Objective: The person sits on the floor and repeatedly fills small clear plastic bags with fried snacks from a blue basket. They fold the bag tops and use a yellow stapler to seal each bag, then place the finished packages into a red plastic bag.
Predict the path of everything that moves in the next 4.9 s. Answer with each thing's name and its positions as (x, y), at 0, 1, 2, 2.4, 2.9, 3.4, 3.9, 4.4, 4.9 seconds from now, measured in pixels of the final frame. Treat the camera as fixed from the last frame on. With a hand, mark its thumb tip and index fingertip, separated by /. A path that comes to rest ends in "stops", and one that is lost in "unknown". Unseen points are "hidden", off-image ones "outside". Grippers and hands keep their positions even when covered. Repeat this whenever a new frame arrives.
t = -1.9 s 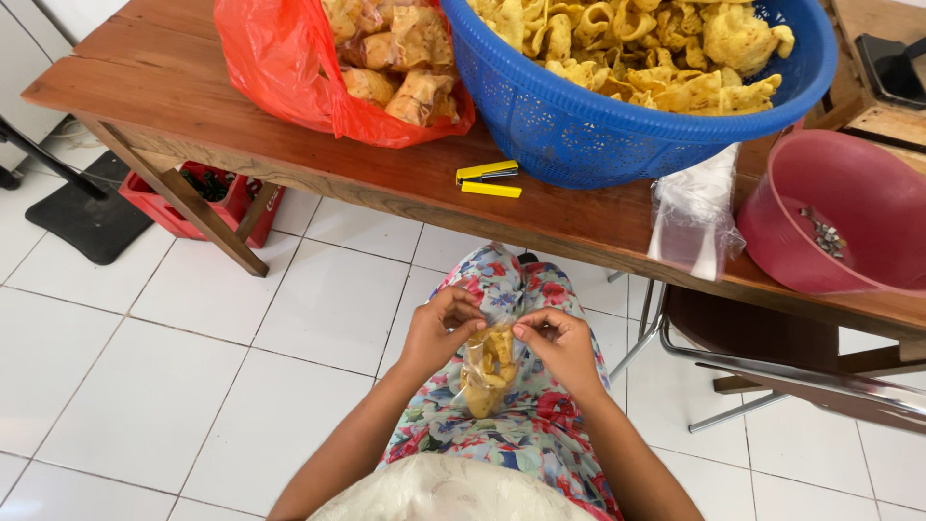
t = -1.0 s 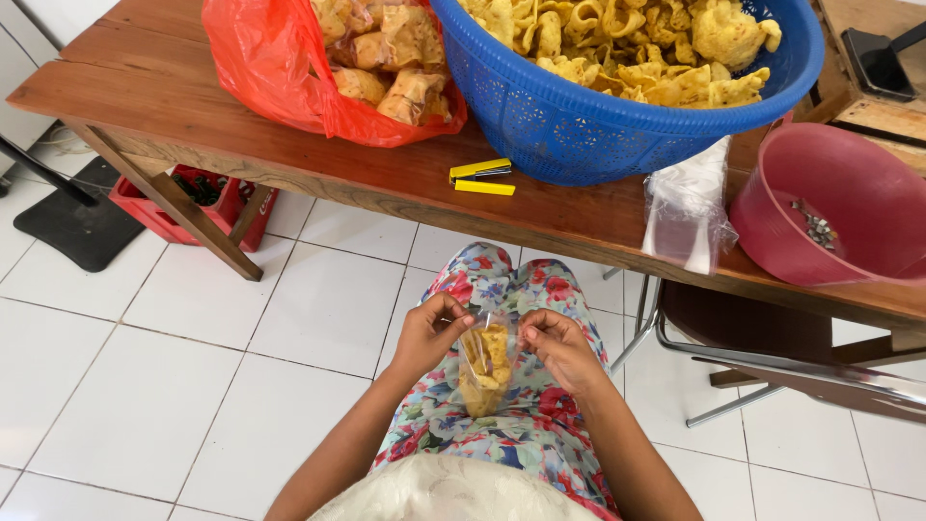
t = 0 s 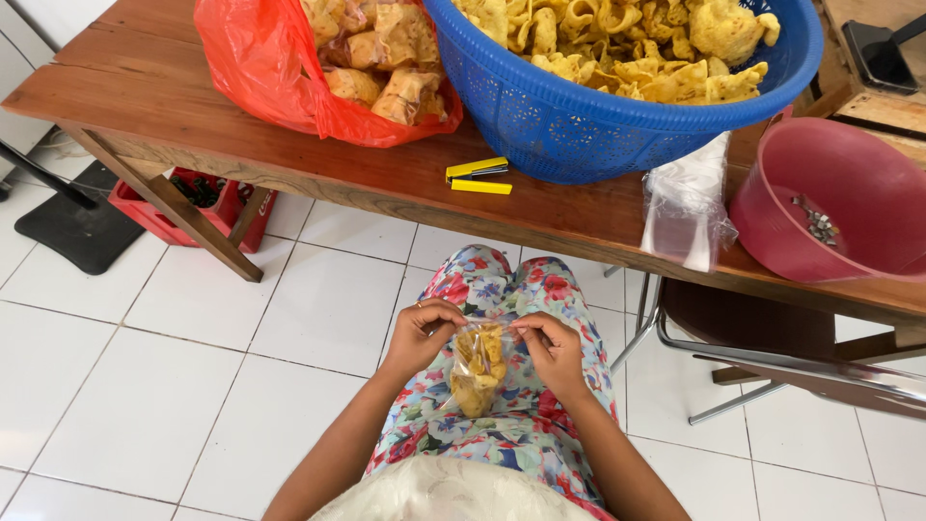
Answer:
left hand: (453, 325)/(461, 322) (491, 331)/(485, 327) (464, 328)/(468, 323) (475, 329)/(481, 326) (481, 333)/(483, 328) (484, 342)/(471, 334) (483, 348)/(476, 342) (477, 335)/(472, 327) (474, 337)/(479, 309)
right hand: (521, 328)/(515, 324) (505, 330)/(506, 328) (516, 337)/(512, 330) (516, 337)/(514, 331) (515, 340)/(514, 335) (513, 348)/(508, 339) (497, 356)/(503, 341) (508, 336)/(510, 342) (505, 314)/(506, 313)

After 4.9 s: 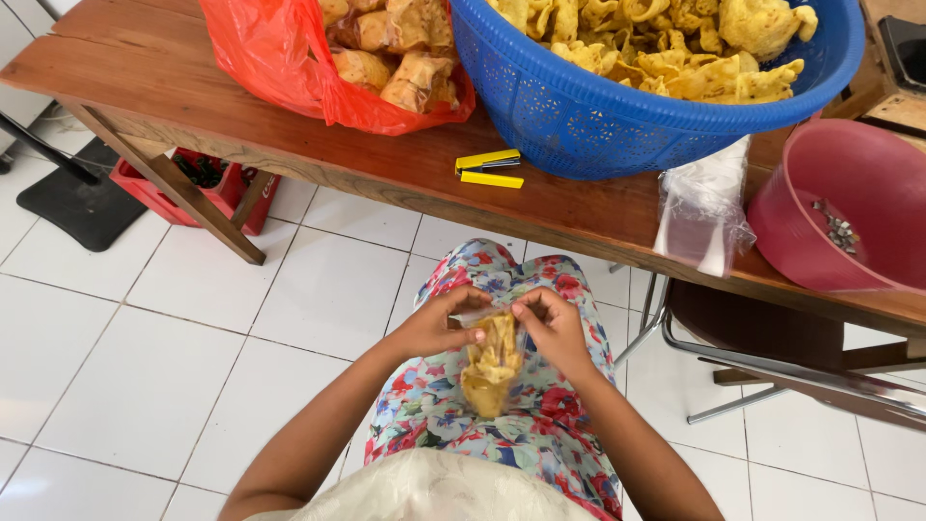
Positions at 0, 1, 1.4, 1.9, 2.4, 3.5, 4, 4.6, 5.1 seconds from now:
small clear plastic bag of fried snacks: (491, 365) (494, 319) (499, 330) (489, 354) (486, 362) (484, 358) (479, 361) (477, 362) (484, 352)
left hand: (484, 333)/(489, 304) (493, 272)/(507, 262) (500, 284)/(514, 274) (488, 310)/(500, 297) (483, 322)/(493, 304) (478, 319)/(490, 305) (470, 323)/(481, 310) (472, 310)/(484, 311) (470, 302)/(480, 305)
right hand: (515, 309)/(516, 309) (497, 311)/(494, 291) (500, 324)/(495, 301) (488, 344)/(482, 325) (480, 349)/(479, 327) (486, 361)/(489, 330) (483, 364)/(479, 345) (498, 338)/(502, 300) (504, 327)/(512, 320)

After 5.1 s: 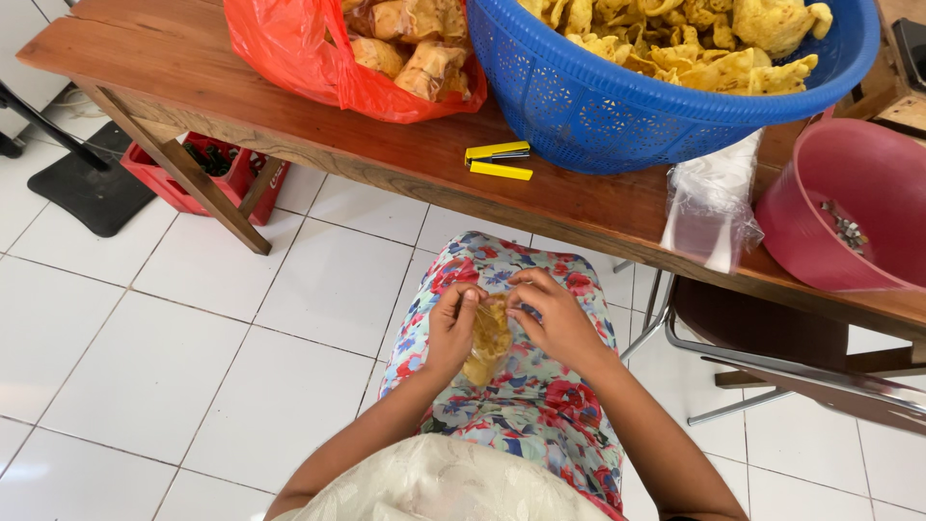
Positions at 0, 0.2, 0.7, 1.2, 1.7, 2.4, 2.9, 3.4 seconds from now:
left hand: (474, 292)/(484, 295) (475, 296)/(486, 300) (491, 346)/(498, 316) (481, 353)/(499, 319) (473, 328)/(487, 299) (496, 292)/(508, 286) (499, 310)/(501, 294) (496, 306)/(506, 300)
right hand: (507, 317)/(515, 310) (504, 328)/(516, 321) (504, 319)/(525, 304) (496, 327)/(521, 311) (490, 342)/(513, 329) (508, 324)/(530, 328) (511, 314)/(534, 323) (511, 324)/(526, 316)

